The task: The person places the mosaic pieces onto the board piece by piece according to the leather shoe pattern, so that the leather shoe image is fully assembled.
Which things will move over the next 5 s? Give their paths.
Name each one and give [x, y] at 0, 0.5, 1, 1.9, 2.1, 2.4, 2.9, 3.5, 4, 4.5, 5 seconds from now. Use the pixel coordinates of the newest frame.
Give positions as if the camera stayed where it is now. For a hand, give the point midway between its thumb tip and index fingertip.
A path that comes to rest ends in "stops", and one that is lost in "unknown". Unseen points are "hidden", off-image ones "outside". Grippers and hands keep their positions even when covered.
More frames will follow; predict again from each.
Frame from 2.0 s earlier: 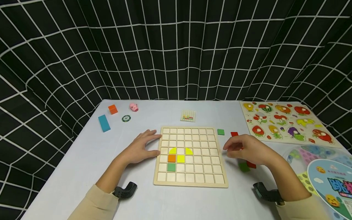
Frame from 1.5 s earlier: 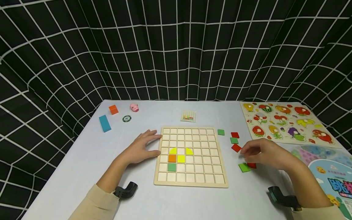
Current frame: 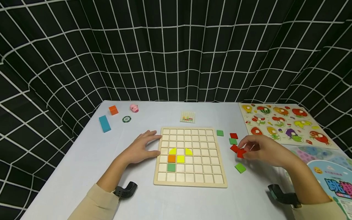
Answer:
red square tile: [241, 153] [220, 149] [193, 155] [180, 167] stops
right hand: [244, 154] [224, 149] [198, 155] [185, 166] [185, 167] [186, 167] [187, 166] [210, 153] [228, 148] [237, 150] [237, 151]

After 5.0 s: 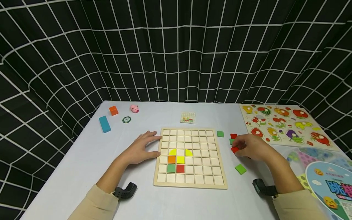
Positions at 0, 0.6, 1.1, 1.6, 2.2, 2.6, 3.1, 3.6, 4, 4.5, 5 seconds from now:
red square tile: [235, 149] [236, 151] [225, 149] [207, 154] [191, 164] [189, 167] stops
right hand: [237, 152] [239, 154] [229, 149] [211, 154] [196, 163] [193, 167] [194, 167] [204, 164] [223, 164] [241, 169] [243, 171]

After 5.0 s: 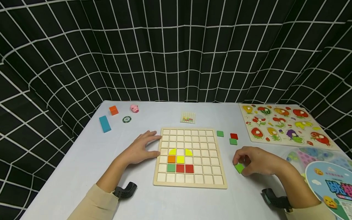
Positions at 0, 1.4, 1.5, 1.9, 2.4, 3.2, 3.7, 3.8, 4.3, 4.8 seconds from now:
light green square tile: [240, 167] [207, 167] [204, 167] [199, 168] stops
right hand: [243, 171] [211, 165] [209, 165] [203, 167] [203, 169] [205, 162] [221, 145] [225, 143] [234, 140] [235, 142]

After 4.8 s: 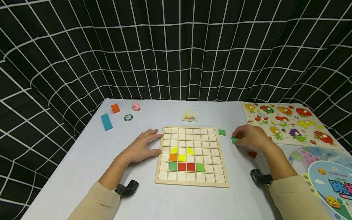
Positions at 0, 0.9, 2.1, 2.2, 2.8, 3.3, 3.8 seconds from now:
green square tile: [234, 140] [229, 143] [210, 166] stops
right hand: [237, 141] [232, 144] [214, 165] [213, 166] [213, 168] [216, 153] [224, 136]

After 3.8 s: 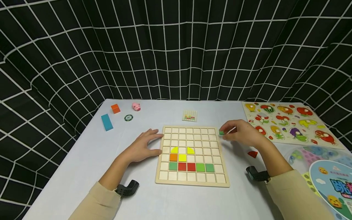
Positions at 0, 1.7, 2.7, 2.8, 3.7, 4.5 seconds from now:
green square tile: [222, 133] [218, 133] [194, 153] [192, 155] [190, 158] [191, 158]
right hand: [224, 136] [224, 133] [199, 152] [197, 153] [196, 158] [199, 152]

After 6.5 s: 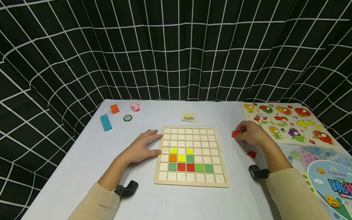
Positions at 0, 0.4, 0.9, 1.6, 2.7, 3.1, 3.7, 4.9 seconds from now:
red square tile: [236, 134] [232, 133] [217, 135] [200, 157] stops
red quarter-circle tile: [252, 155] [252, 155] [252, 155] [252, 155] [252, 155] [252, 155] [252, 155] [258, 160]
right hand: [239, 136] [236, 133] [221, 136] [206, 155] [204, 155] [215, 147] [239, 146] [252, 155]

